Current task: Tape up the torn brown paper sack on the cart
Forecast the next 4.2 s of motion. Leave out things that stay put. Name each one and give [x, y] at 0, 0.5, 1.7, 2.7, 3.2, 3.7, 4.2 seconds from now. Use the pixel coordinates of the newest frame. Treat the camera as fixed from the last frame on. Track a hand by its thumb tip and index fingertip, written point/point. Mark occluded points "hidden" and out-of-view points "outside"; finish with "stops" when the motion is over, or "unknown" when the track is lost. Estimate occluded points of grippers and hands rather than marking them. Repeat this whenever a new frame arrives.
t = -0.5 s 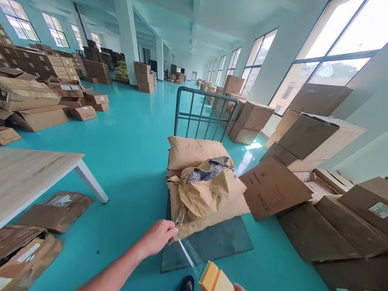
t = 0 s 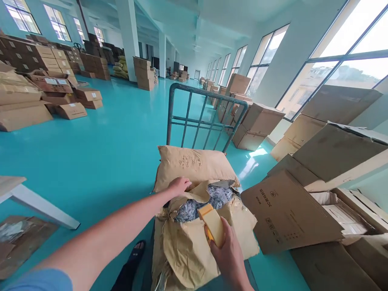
yellow tape dispenser with roll: [212, 225] [222, 194] [233, 196] [238, 207] [230, 198] [221, 186] [221, 190]
torn brown paper sack: [203, 226] [213, 231] [199, 217] [203, 211] [203, 211] [203, 224] [204, 234]
left hand: [191, 183]/[186, 189] [215, 185]/[213, 186] [225, 207]/[227, 206] [227, 190]/[223, 191] [223, 181]/[220, 186] [214, 184]/[214, 187] [213, 192]/[211, 192]
right hand: [216, 241]/[221, 219] [224, 194]/[226, 189] [237, 198]/[234, 191] [243, 215]/[239, 202] [241, 206]/[231, 192] [224, 190]/[222, 183] [224, 194]/[223, 188]

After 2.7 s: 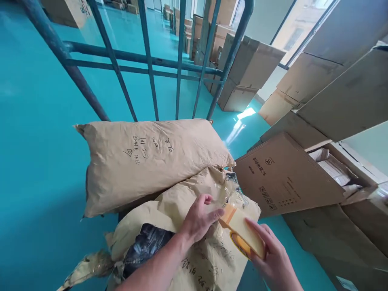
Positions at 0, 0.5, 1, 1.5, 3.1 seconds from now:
yellow tape dispenser with roll: [242, 231] [229, 220] [208, 184] [208, 192] [261, 276]
torn brown paper sack: [182, 238] [182, 238] [186, 238] [190, 247] [181, 237]
left hand: [222, 208]/[213, 201] [211, 186]/[206, 190] [196, 177]/[197, 180] [196, 187]/[193, 186] [213, 208]/[209, 201]
right hand: [254, 249]/[244, 221] [251, 236]/[229, 211] [214, 192]/[209, 178] [215, 199]/[211, 185] outside/[265, 267]

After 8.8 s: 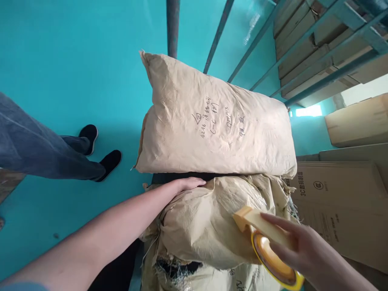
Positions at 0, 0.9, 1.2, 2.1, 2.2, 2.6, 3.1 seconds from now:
yellow tape dispenser with roll: [268, 245] outside outside outside outside outside outside
torn brown paper sack: [218, 234] [233, 251] [235, 250] [233, 238] [236, 240] stops
left hand: [213, 182]/[209, 187] [221, 268]/[237, 245] outside/[235, 241] [218, 273]/[217, 268] [221, 267]/[220, 261] [223, 266]/[217, 260] [232, 262]/[232, 233]
right hand: [264, 236]/[255, 214] outside/[257, 290] outside/[255, 282] outside/[262, 283] outside outside outside

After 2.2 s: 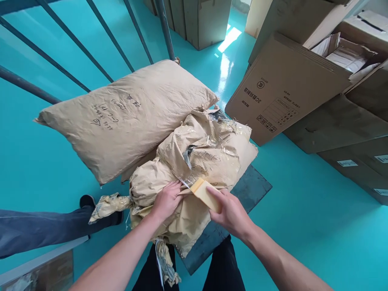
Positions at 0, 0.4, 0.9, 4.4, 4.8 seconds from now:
yellow tape dispenser with roll: [207, 196] [243, 229] [223, 214] [205, 146] [223, 169]
torn brown paper sack: [188, 174] [186, 174] [185, 174] [186, 183] [187, 179]
left hand: [183, 194]/[186, 193] [181, 193]/[180, 193] [183, 186]/[183, 172] [170, 143]/[171, 150] [207, 150]/[194, 132]
right hand: [213, 210]/[206, 188] [254, 239]/[239, 219] [230, 227]/[224, 209] [200, 148]/[199, 139] [235, 176]/[221, 159]

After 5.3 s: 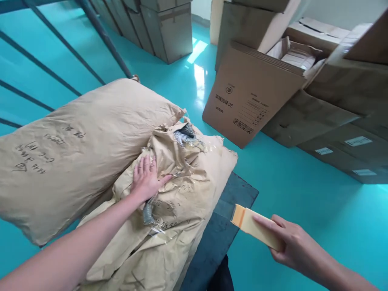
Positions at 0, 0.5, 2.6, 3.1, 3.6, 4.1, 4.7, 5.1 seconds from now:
yellow tape dispenser with roll: [258, 228] [238, 219] hidden outside [86, 268] [167, 162] [154, 123] [151, 123]
torn brown paper sack: [161, 210] [166, 195] [176, 219] [176, 219] [172, 214] [167, 207] [162, 182] [160, 172]
left hand: [169, 175]/[153, 158] [169, 166]/[150, 155] outside outside unknown
right hand: [275, 237]/[250, 214] [228, 222]/[224, 217] unknown

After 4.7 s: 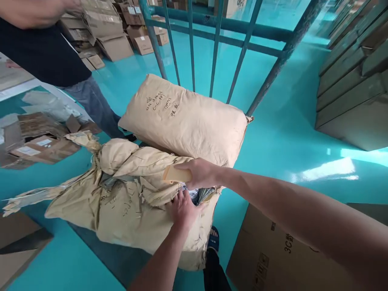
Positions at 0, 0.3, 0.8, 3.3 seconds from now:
yellow tape dispenser with roll: [178, 175] [179, 171] [213, 208] [140, 169]
torn brown paper sack: [142, 190] [147, 188] [157, 192] [15, 212]
left hand: [202, 205]/[190, 197] [182, 204]/[181, 216] [174, 208]/[175, 212] [1, 200]/outside
right hand: [189, 188]/[174, 167] [192, 183]/[179, 162] [226, 219]/[212, 200] [134, 183]/[144, 170]

